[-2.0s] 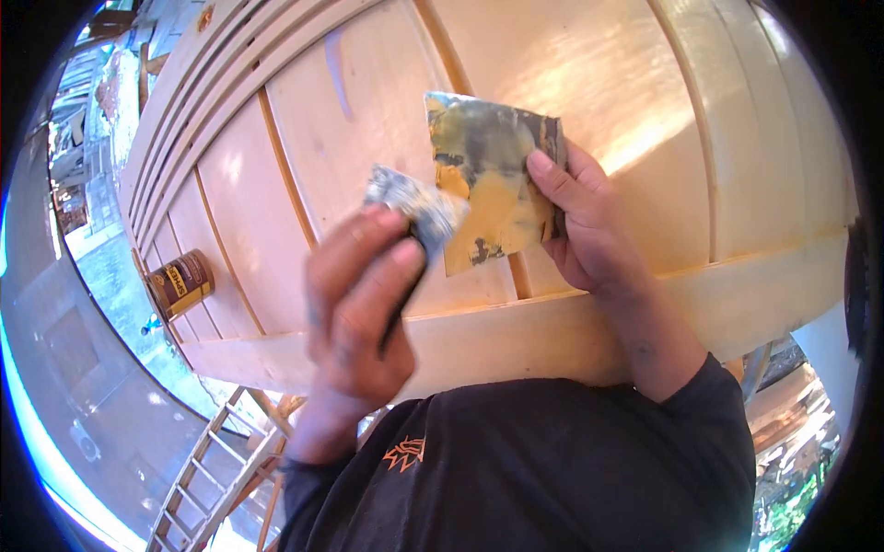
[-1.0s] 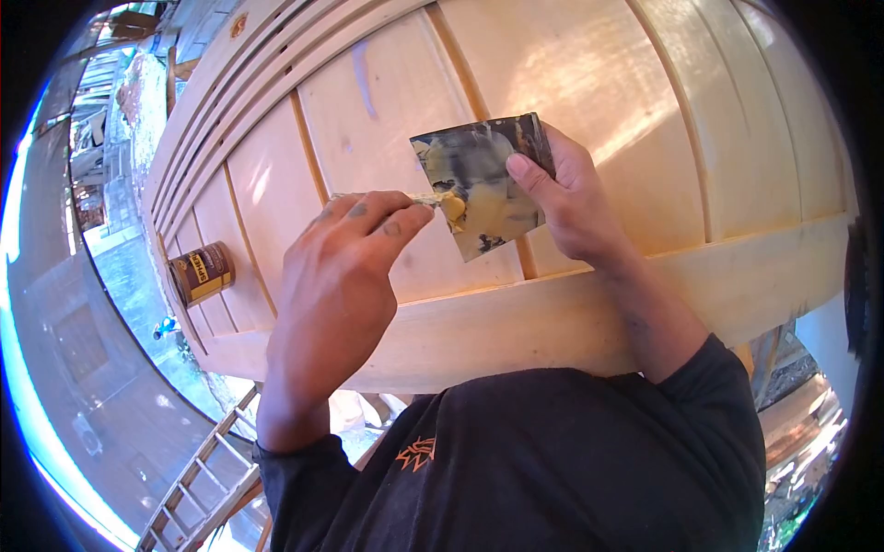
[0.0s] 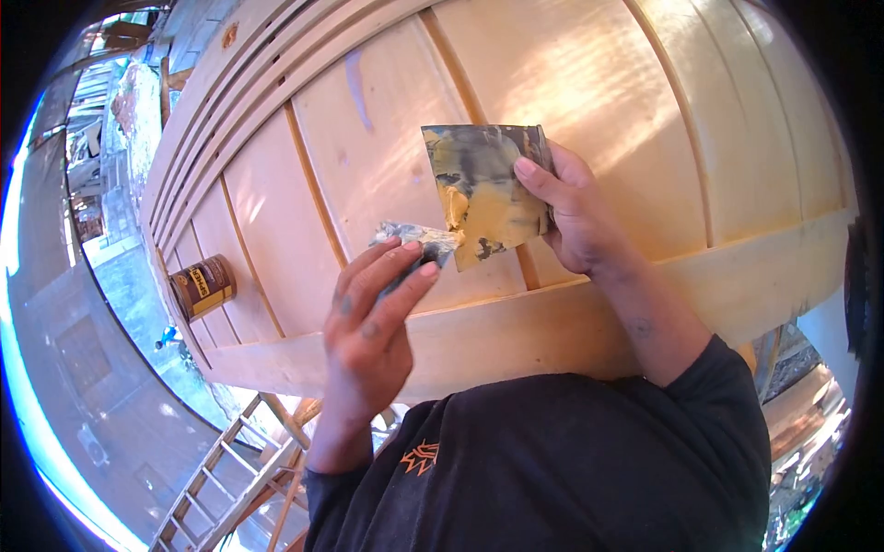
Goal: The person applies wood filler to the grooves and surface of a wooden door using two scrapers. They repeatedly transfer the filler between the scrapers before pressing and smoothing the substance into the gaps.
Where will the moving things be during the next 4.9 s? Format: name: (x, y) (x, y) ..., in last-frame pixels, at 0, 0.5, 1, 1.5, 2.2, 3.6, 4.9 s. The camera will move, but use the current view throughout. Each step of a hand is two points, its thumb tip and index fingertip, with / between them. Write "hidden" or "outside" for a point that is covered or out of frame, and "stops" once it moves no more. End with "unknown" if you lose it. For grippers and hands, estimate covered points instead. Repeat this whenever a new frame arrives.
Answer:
small metal scraper: (412, 251) (386, 272) (409, 285) (451, 308) (491, 318) (404, 261) (412, 230)
wide metal scraper with yellow filler: (488, 190) (489, 185) (509, 164) (507, 161) (515, 152) (544, 135) (501, 173)
left hand: (398, 294)/(430, 266) (388, 316)/(419, 285) (392, 339)/(426, 290) (477, 350)/(489, 301) (462, 326)/(509, 295) (447, 319)/(439, 311) (399, 275)/(408, 237)
right hand: (518, 158)/(498, 149) (519, 156)/(499, 144) (537, 141)/(520, 131) (537, 147)/(524, 131) (543, 143)/(532, 129) (569, 122)/(552, 107) (532, 148)/(515, 133)

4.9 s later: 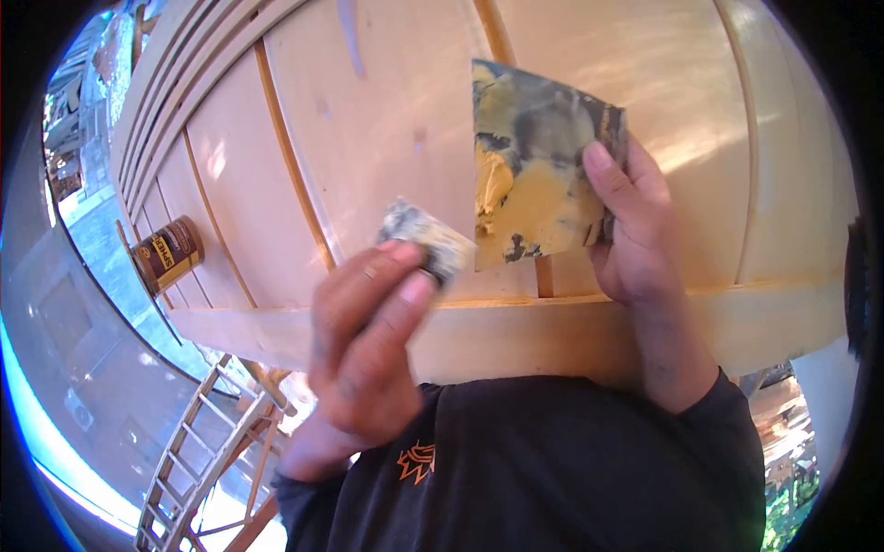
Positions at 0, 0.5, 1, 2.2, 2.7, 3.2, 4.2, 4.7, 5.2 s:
small metal scraper: (421, 248) (380, 258) (401, 256) (402, 328) (383, 261) (316, 264) (364, 299) (372, 311) (377, 324)
wide metal scraper with yellow filler: (543, 166) (545, 175) (543, 176) (572, 150) (568, 152) (567, 153) (570, 144) (566, 151) (573, 145)
left hand: (399, 306)/(417, 267) (385, 305)/(419, 277) (425, 325)/(465, 269) (370, 331)/(421, 311) (418, 335)/(438, 310) (348, 322)/(367, 307) (374, 354)/(402, 310) (376, 350)/(409, 318) (352, 325)/(405, 316)
right hand: (593, 144)/(569, 115) (602, 151)/(571, 122) (590, 166)/(572, 139) (625, 152)/(603, 116) (622, 142)/(600, 116) (621, 132)/(597, 112) (624, 144)/(607, 120) (622, 148)/(604, 118) (630, 147)/(613, 120)

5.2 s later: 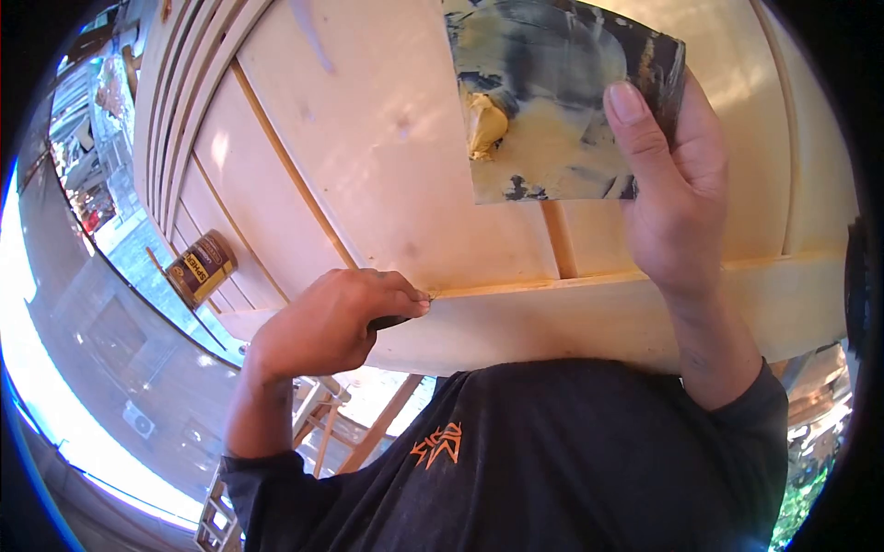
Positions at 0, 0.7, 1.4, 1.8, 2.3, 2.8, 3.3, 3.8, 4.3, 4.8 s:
small metal scraper: (391, 319) (353, 272) (434, 210) (332, 223) (373, 219) (341, 304) (366, 309) (378, 321) (341, 253) (382, 213)
wide metal scraper with yellow filler: (559, 103) (574, 102) (549, 109) (549, 110) (553, 116) (578, 103) (578, 112) (597, 104) (568, 110) (538, 116)
left hand: (367, 321)/(418, 308) (394, 332)/(402, 313) (430, 252)/(462, 230) (336, 284)/(378, 237) (412, 284)/(452, 221) (347, 349)/(367, 312) (380, 347)/(404, 308) (362, 320)/(399, 302) (320, 292)/(358, 268) (408, 286)/(438, 222)
right hand: (629, 95)/(604, 65) (646, 85)/(613, 51) (619, 83)/(569, 55) (629, 83)/(586, 50) (625, 103)/(595, 66) (644, 102)/(617, 50) (652, 113)/(612, 55) (678, 127)/(649, 63) (640, 112)/(612, 64) (593, 94)/(568, 73)

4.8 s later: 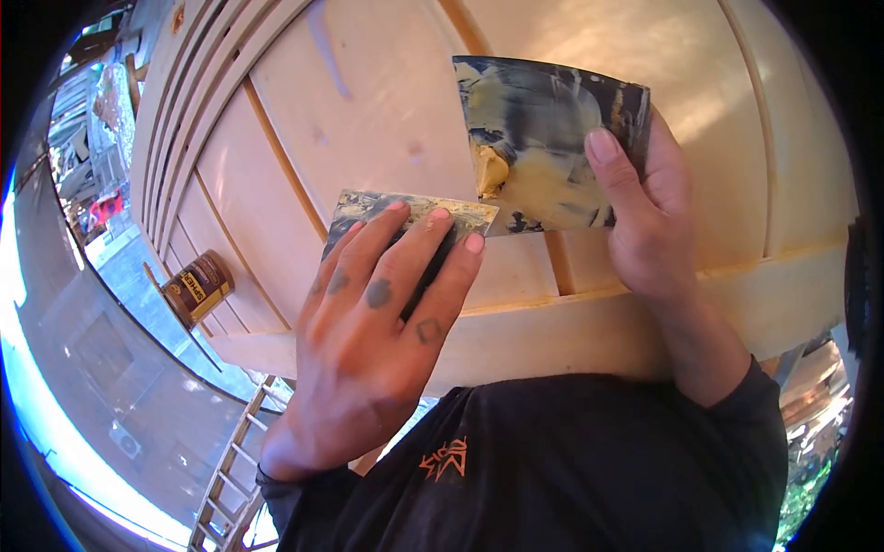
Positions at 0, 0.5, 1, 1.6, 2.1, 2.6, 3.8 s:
small metal scraper: (407, 232) (405, 263) (427, 324) (446, 337) (453, 319) (446, 271) (289, 307)
wide metal scraper with yellow filler: (550, 145) (573, 124) (560, 142) (573, 128) (584, 123) stops
left hand: (430, 301)/(461, 240) (394, 331)/(431, 272) (440, 373)/(469, 322) (418, 341)/(472, 319) (392, 350)/(437, 325) (499, 344)/(506, 317) (277, 327)/(268, 285)
right hand: (598, 126)/(575, 106) (623, 118)/(606, 93) (617, 134)/(596, 104) (625, 124)/(594, 94) (641, 108)/(610, 78) (644, 100)/(617, 72) (658, 137)/(615, 87)

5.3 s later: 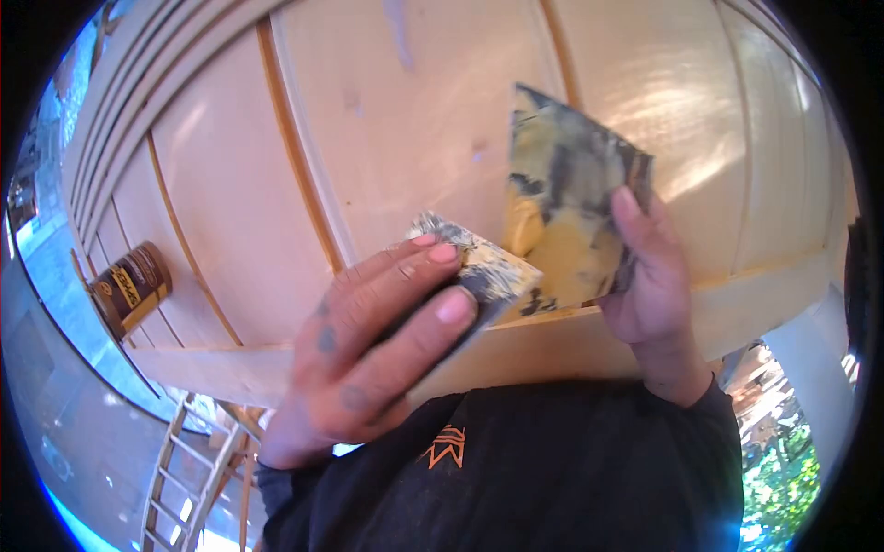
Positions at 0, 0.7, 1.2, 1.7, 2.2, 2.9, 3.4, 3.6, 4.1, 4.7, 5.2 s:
small metal scraper: (467, 283) (398, 422) (441, 405) (342, 355) (367, 350) (356, 304) (392, 284) (336, 298) (395, 290) (451, 270) (468, 266)
wide metal scraper with yellow filler: (573, 204) (611, 352) (594, 317) (543, 202) (539, 197) (560, 187) (583, 178) (584, 176) (578, 179) (632, 153) (631, 146)
left hand: (447, 334)/(464, 290) (415, 463)/(468, 449) (385, 438)/(439, 417) (359, 398)/(377, 354) (380, 389)/(403, 349) (340, 347)/(386, 322) (430, 371)/(427, 351) (373, 369)/(375, 352) (363, 347)/(412, 296) (453, 341)/(501, 308) (487, 362)/(479, 349)
right hand: (626, 189)/(585, 159) (651, 355)/(635, 322) (640, 329)/(619, 299) (581, 199)/(565, 179) (587, 211)/(576, 183) (608, 206)/(585, 173) (643, 185)/(621, 149) (647, 184)/(626, 149) (630, 179)/(612, 156) (676, 157)/(654, 130) (686, 149)/(668, 123)

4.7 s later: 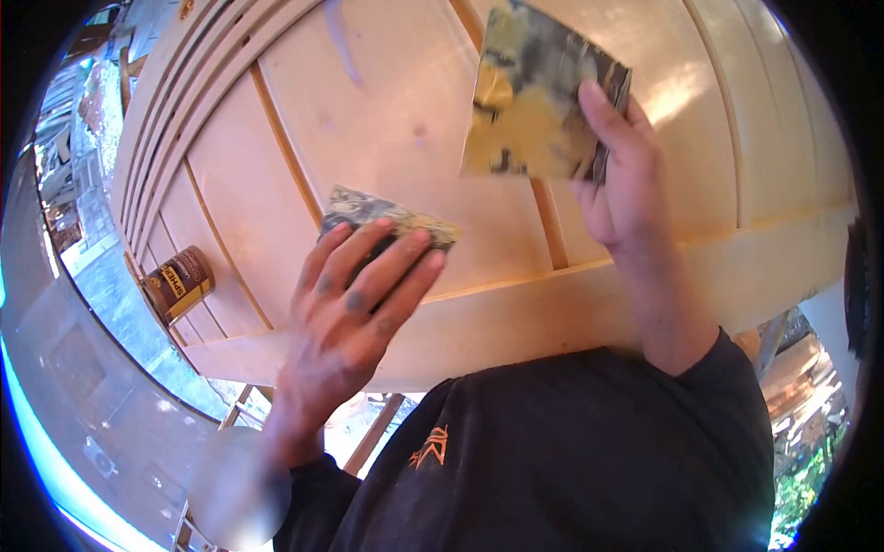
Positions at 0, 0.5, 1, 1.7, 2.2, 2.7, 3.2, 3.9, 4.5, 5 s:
small metal scraper: (384, 232) (417, 233) (344, 262) (404, 224) (305, 271) (383, 207) (336, 240) (340, 266) (332, 321) (347, 334)
wide metal scraper with yellow filler: (543, 99) (557, 96) (564, 102) (555, 103) (539, 110) (500, 142) (500, 151) (505, 141) (517, 136) (520, 132)
left hand: (397, 294)/(431, 262) (440, 320)/(438, 310) (365, 333)/(370, 323) (424, 315)/(439, 298) (323, 334)/(336, 321) (359, 256)/(380, 211) (339, 291)/(369, 245) (307, 333)/(341, 280) (356, 355)/(370, 318) (336, 338)/(367, 313)
right hand: (592, 89)/(564, 70) (614, 81)/(592, 62) (623, 85)/(591, 60) (607, 85)/(582, 61) (595, 90)/(568, 68) (546, 115)/(512, 105) (539, 126)/(510, 112) (536, 133)/(520, 119) (565, 132)/(548, 103) (572, 137)/(556, 104)

